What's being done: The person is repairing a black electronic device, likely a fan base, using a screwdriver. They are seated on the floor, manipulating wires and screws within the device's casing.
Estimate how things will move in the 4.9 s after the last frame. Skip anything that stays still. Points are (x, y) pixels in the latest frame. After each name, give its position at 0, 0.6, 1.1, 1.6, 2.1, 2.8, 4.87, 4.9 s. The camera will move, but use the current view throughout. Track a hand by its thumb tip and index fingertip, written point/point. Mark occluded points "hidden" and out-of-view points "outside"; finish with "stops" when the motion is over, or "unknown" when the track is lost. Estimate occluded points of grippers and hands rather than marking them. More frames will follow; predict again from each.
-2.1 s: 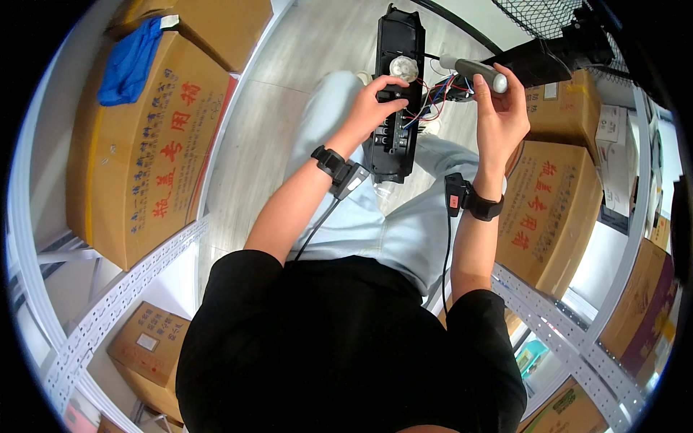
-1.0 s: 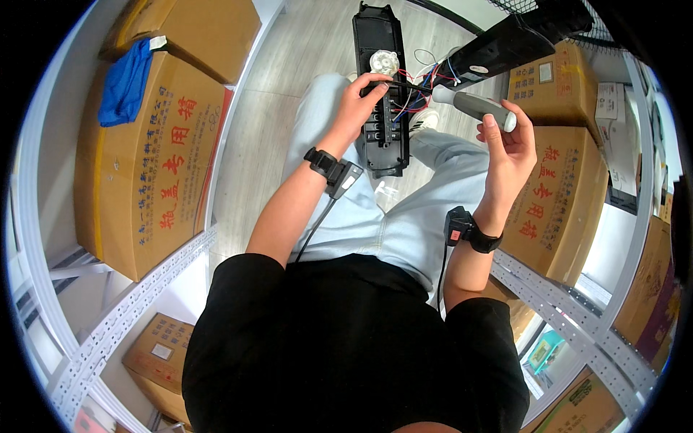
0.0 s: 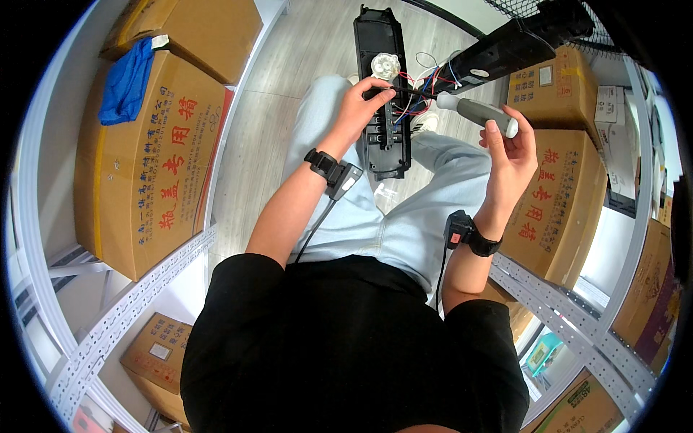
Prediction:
gray-handled screwdriver: (459, 105) (465, 110) (468, 111) (465, 113) (450, 153) (436, 156) (441, 149) (436, 153)
left hand: (392, 94)/(390, 90) (395, 97)/(393, 90) (395, 100)/(395, 92) (396, 106)/(397, 92) (394, 99)/(388, 77) stops
right hand: (489, 120)/(503, 108) (497, 127)/(511, 114) (501, 127)/(513, 113) (495, 130)/(510, 117) (478, 163)/(492, 145) (451, 168)/(470, 147) (460, 155)/(478, 139) (456, 155)/(471, 137)

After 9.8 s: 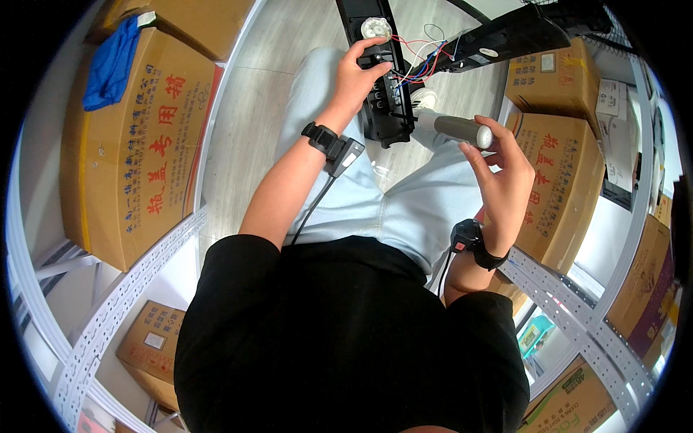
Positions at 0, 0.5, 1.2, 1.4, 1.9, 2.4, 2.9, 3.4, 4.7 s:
gray-handled screwdriver: (439, 123) (442, 124) (459, 118) (454, 82) (442, 75) (443, 75) (436, 77) (434, 68) (433, 56)
right hand: (462, 147)/(480, 122) (465, 142)/(481, 117) (487, 140)/(505, 117) (484, 109)/(503, 91) (468, 94)/(486, 78) (470, 89)/(490, 80) (460, 100)/(477, 79) (461, 86)/(473, 64) (461, 73)/(482, 55)

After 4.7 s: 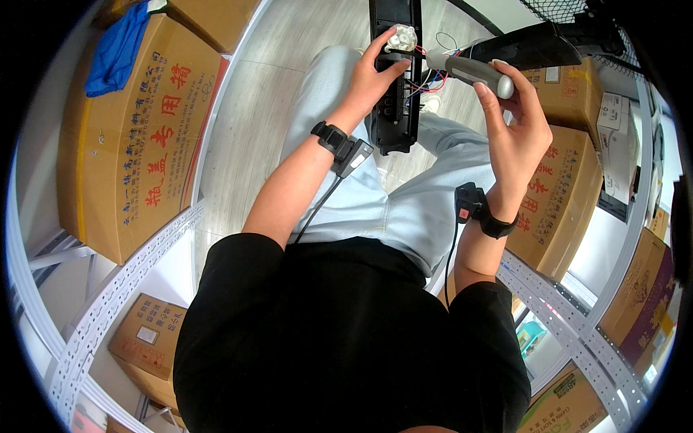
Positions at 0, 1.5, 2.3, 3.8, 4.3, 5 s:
black fan control panel: hidden (398, 66) (398, 67) (399, 69) (387, 30) (382, 27)
gray-handled screwdriver: (450, 64) (473, 43) (477, 43) (534, 76) (424, 99) (406, 99)
right hand: (477, 83)/(498, 67) (499, 64)/(518, 48) (505, 60)/(524, 47) (581, 98)/(588, 90) (399, 103)/(423, 82) (391, 100)/(414, 71)

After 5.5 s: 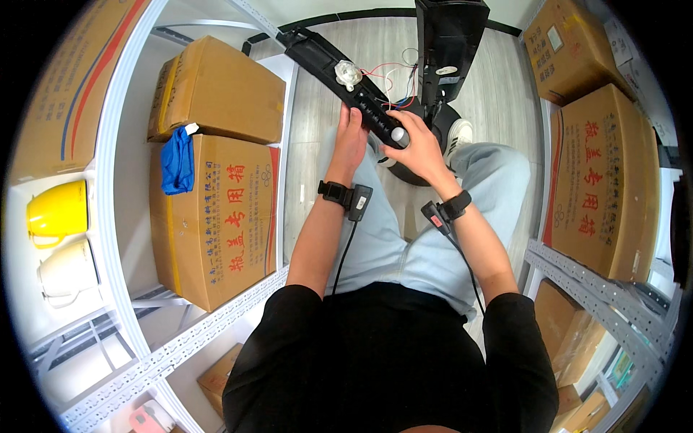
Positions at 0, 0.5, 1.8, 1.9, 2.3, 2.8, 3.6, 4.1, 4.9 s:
black fan control panel: (346, 89) (347, 100) (370, 113) (371, 114) (375, 116) (377, 120) (381, 127) (380, 129) (389, 132)
gray-handled screwdriver: (401, 137) (410, 136) (418, 157) (418, 158) (421, 161) (422, 166) (417, 169) (417, 173) (423, 178)
left hand: (354, 106)/(355, 90) (351, 113)/(348, 102) (378, 131)/(363, 111) (379, 133)/(364, 111) (387, 146)/(368, 112) (388, 151)/(369, 115) (380, 144)/(372, 120) (380, 145)/(371, 121) (399, 167)/(378, 125)
right hand: (386, 148)/(391, 112) (391, 145)/(391, 130) (400, 160)/(402, 148) (400, 160)/(401, 150) (402, 162)/(404, 154) (402, 167)/(404, 158) (397, 167)/(405, 172) (395, 176)/(404, 168) (401, 181)/(408, 170)

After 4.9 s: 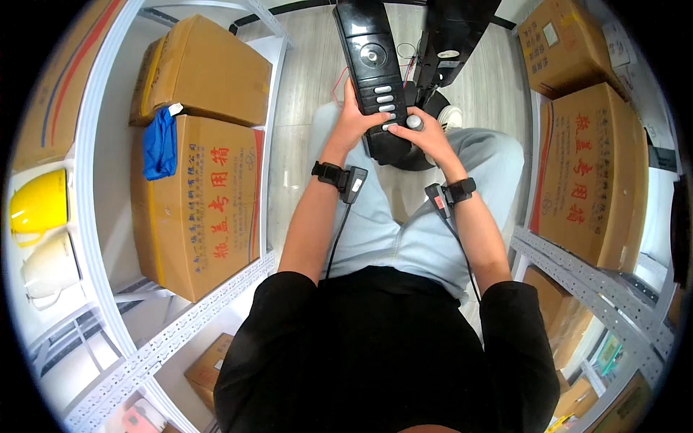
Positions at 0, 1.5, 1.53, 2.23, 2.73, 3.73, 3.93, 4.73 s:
black fan control panel: (377, 78) (370, 82) (370, 82) (368, 84) (356, 73) (350, 87) (343, 90) (350, 89)
gray-handled screwdriver: (416, 126) (413, 131) (413, 131) (416, 132) (402, 133) (457, 117) (452, 109) (414, 98)
left hand: (389, 113)/(365, 71) (370, 94)/(362, 82) (369, 93)/(362, 82) (351, 88)/(362, 84) (354, 86)/(360, 82) (342, 93)/(362, 77) (333, 97)/(360, 70) (333, 94)/(369, 77)
right hand: (392, 129)/(399, 118) (390, 135)/(399, 121) (390, 134)/(400, 121) (392, 134)/(402, 122) (382, 135)/(401, 117) (438, 101)/(443, 106) (436, 99)/(434, 94) (395, 97)/(398, 86)

